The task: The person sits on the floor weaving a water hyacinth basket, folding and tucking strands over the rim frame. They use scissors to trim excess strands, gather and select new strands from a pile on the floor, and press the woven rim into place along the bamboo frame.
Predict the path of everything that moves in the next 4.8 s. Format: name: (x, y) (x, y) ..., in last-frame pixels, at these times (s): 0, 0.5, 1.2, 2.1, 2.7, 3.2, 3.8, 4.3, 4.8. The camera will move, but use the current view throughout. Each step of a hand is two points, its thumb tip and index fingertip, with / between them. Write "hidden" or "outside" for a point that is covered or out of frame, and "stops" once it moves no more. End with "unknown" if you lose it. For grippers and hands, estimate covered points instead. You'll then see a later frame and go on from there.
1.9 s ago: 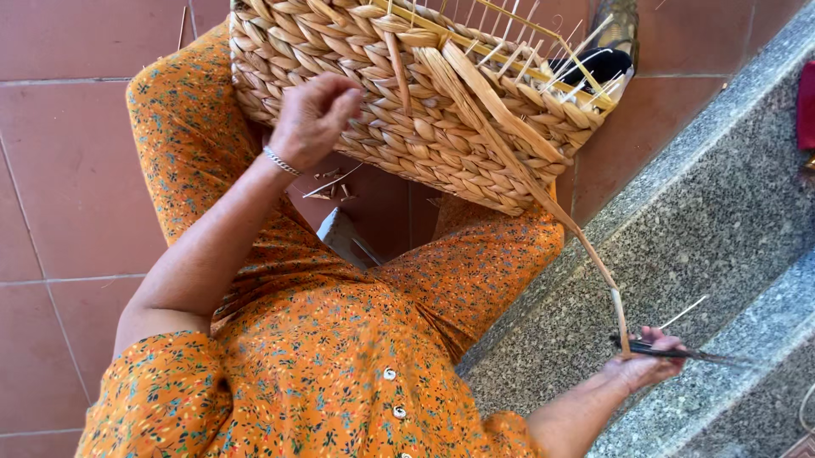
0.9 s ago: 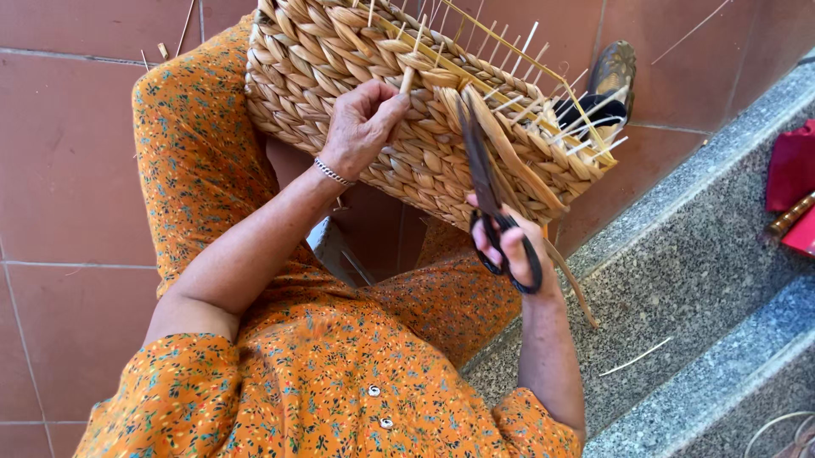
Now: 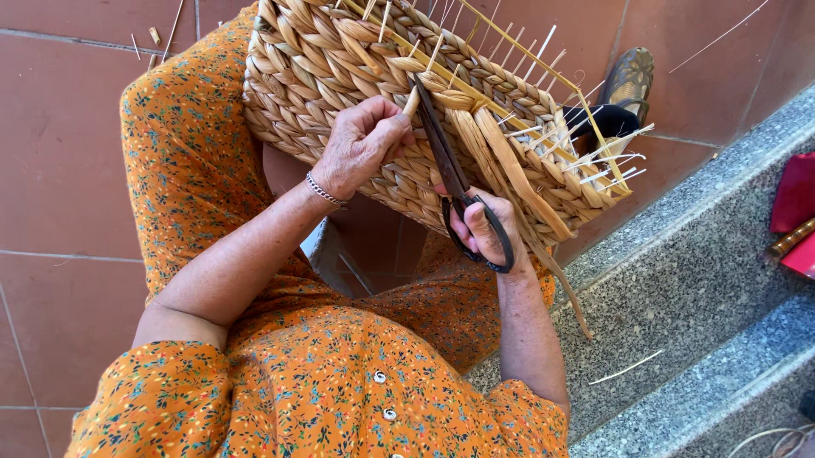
large black scissors: (458, 193) (447, 189) (452, 208) (406, 157) (399, 148) (389, 144) (386, 141) (384, 139) (402, 177)
left hand: (404, 118)/(405, 129) (398, 119)/(401, 130) (368, 121)/(360, 112) (356, 85)/(343, 101) (354, 84)/(343, 99) (349, 86)/(350, 92) (347, 86)/(349, 93) (344, 87)/(346, 94) (339, 139)/(346, 143)
right hand: (474, 211)/(441, 190) (457, 208)/(431, 187) (472, 244)/(436, 200) (443, 163)/(386, 157) (439, 149)/(376, 154) (418, 153)/(369, 148) (422, 143)/(362, 143) (415, 146)/(363, 140) (426, 202)/(388, 167)

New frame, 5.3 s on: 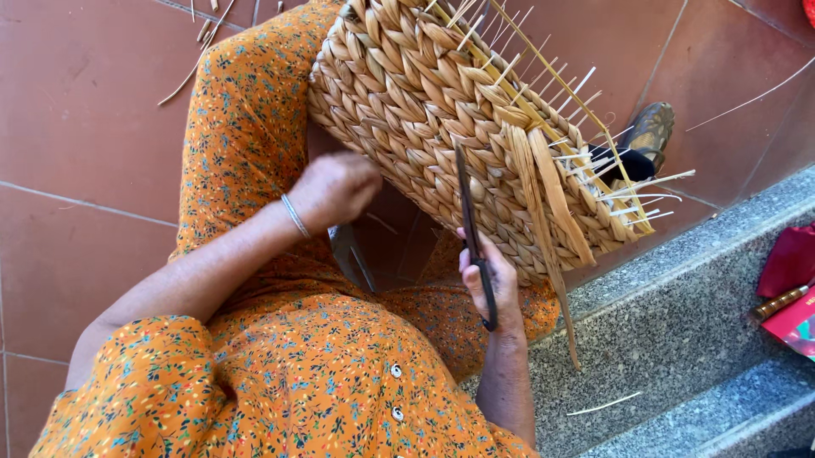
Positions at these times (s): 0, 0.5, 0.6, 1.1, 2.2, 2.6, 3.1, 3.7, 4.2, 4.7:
woven water hyacinth basket: (469, 134) (470, 131) (469, 129) (470, 127) hidden (470, 135) (473, 135) (472, 137) (468, 154) (471, 154)
large black scissors: (472, 242) (441, 203) (439, 198) (438, 170) (448, 229) (448, 247) (426, 228) (421, 211) (443, 272) (498, 315)
left hand: (378, 187)/(376, 182) (410, 33)/outside (414, 30)/outside (427, 39)/(432, 3) unknown
right hand: (466, 267)/(466, 228) (421, 223)/(448, 179) (421, 221)/(454, 175) (418, 191)/(452, 148) (460, 265)/(456, 209) (452, 285)/(449, 229) (445, 249)/(414, 213) (418, 231)/(414, 203) (438, 308)/(440, 251) (477, 334)/(498, 295)

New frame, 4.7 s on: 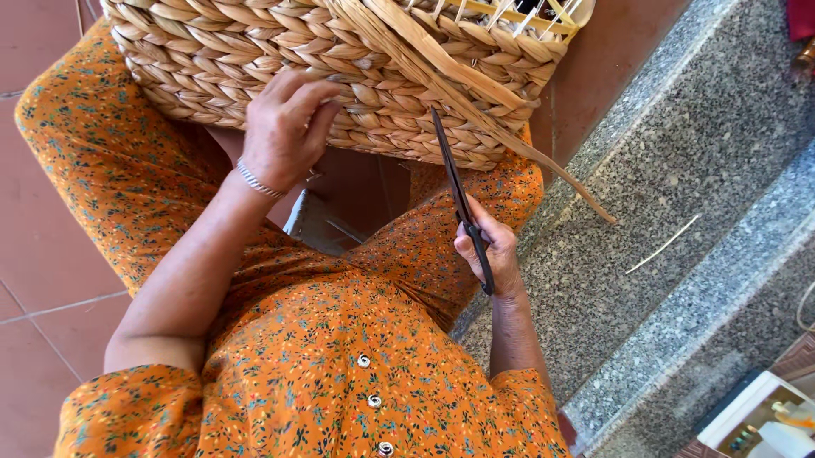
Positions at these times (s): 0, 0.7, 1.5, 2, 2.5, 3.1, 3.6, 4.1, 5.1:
woven water hyacinth basket: (344, 61) (329, 51) (352, 50) (337, 48) (333, 35) (334, 38) (331, 29) (328, 32) (322, 26)
large black scissors: (463, 211) (482, 225) (564, 305) (577, 318) stops
long water hyacinth strands: (461, 92) (461, 92) (461, 92) (461, 92) (439, 82) (431, 40) (417, 36) (416, 59) (465, 90)
left hand: (335, 103)/(333, 93) (348, 78)/(359, 60) (292, 38)/(307, 36) outside outside (391, 27)/outside (366, 31)/(377, 12) outside outside
right hand: (453, 240)/(466, 192) (464, 249)/(485, 202) (548, 300)/(582, 305) (543, 205)/(546, 202) (409, 88)/(424, 75) (438, 16)/(449, 17) (398, 0)/(437, 16) (408, 45)/(423, 55) (510, 109)/(536, 100)

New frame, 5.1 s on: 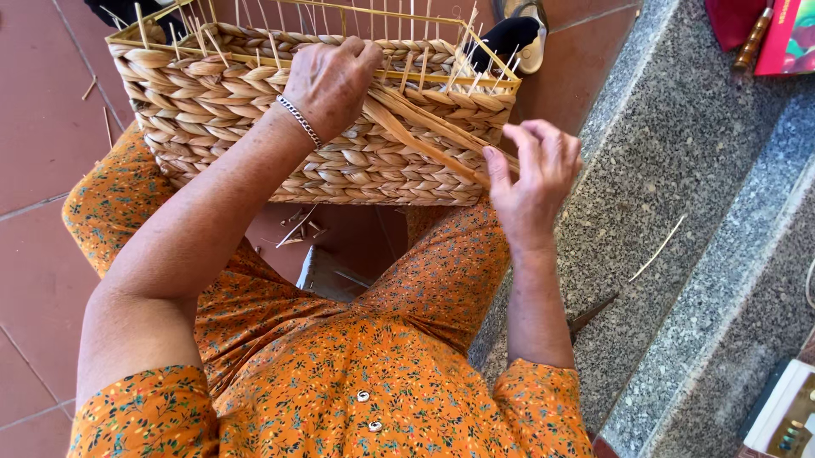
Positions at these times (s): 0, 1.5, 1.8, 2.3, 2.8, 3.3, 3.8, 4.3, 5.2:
long water hyacinth strands: (439, 140) (406, 107) (408, 121) (426, 120) (456, 75) (447, 35) (478, 71) (472, 91) (462, 127)
left hand: (357, 73)/(370, 60) (368, 98)/(364, 93) (374, 70)/(369, 45) (387, 87)/(393, 73) (403, 87)/(398, 78) (384, 84)/(387, 63) (403, 101)/(403, 90) (389, 110)/(391, 104) (388, 86)/(392, 71)
right hand: (479, 150)/(499, 140) (395, 92)/(428, 101) (407, 111)/(425, 115) (426, 141)/(431, 115) (446, 97)/(454, 91) (405, 88)/(406, 73) (431, 94)/(433, 73) (415, 87)/(445, 95) (518, 137)/(544, 127)

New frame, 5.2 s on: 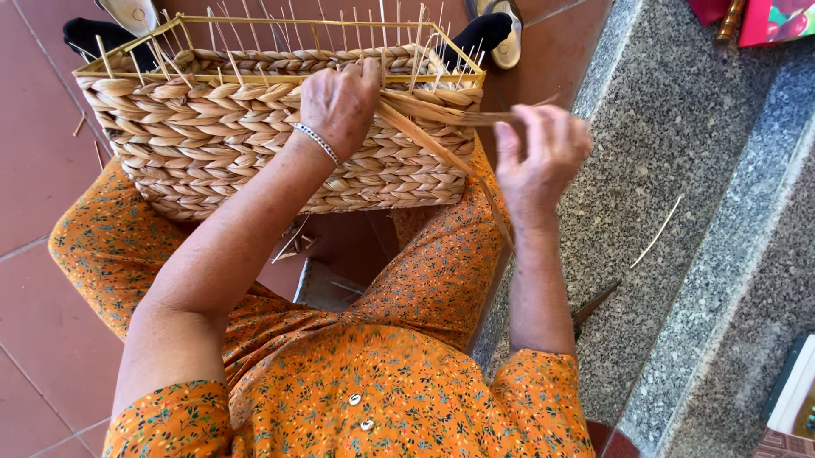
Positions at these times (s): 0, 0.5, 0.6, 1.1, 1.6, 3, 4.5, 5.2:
long water hyacinth strands: (439, 127) (417, 107) (411, 102) (412, 106) (413, 119) (443, 94) (436, 105) (456, 103)
left hand: (359, 93)/(361, 78) (383, 121)/(391, 89) (394, 121)/(388, 100) (374, 114)/(380, 103) (381, 75)/(381, 56) (415, 109)/(410, 87) (405, 79)/(398, 5) (409, 100)/(433, 79)
right hand: (490, 131)/(514, 118) (423, 109)/(431, 100) (421, 92)/(429, 85) (402, 88)/(431, 79) (416, 114)/(429, 121) (462, 72)/(478, 75) (442, 108)/(462, 105) (460, 90)/(474, 89)

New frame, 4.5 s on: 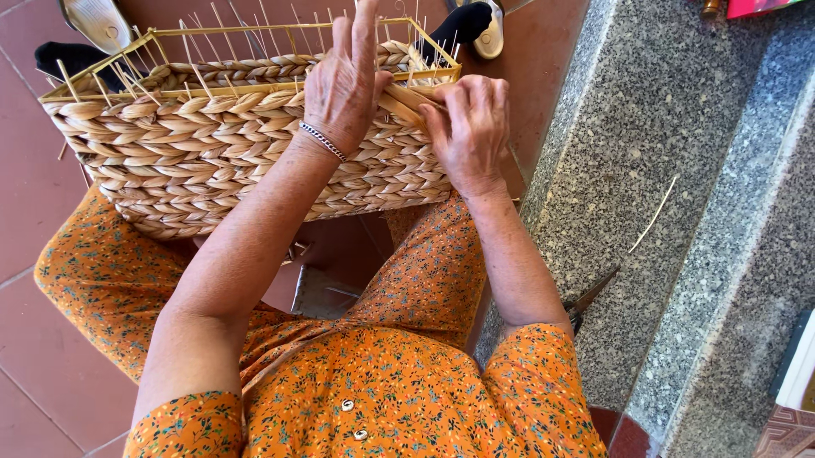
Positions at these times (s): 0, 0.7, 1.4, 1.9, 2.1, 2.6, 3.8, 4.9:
long water hyacinth strands: (414, 104) (434, 100) (443, 97) (433, 107) (438, 105) (447, 114) (440, 100) (484, 133)
left hand: (382, 79)/(365, 5) (386, 101)/(409, 78) (396, 103)/(402, 91) (395, 79)/(397, 61) (386, 86)/(402, 52) (402, 84)/(431, 62) (413, 88)/(411, 84) (423, 87)/(421, 82)
right hand: (420, 106)/(439, 103) (435, 88)/(450, 86) (422, 77)/(450, 81) (435, 100)/(447, 107) (446, 101)/(464, 96) (452, 121)/(466, 110) (442, 88)/(465, 92) (526, 144)/(535, 138)

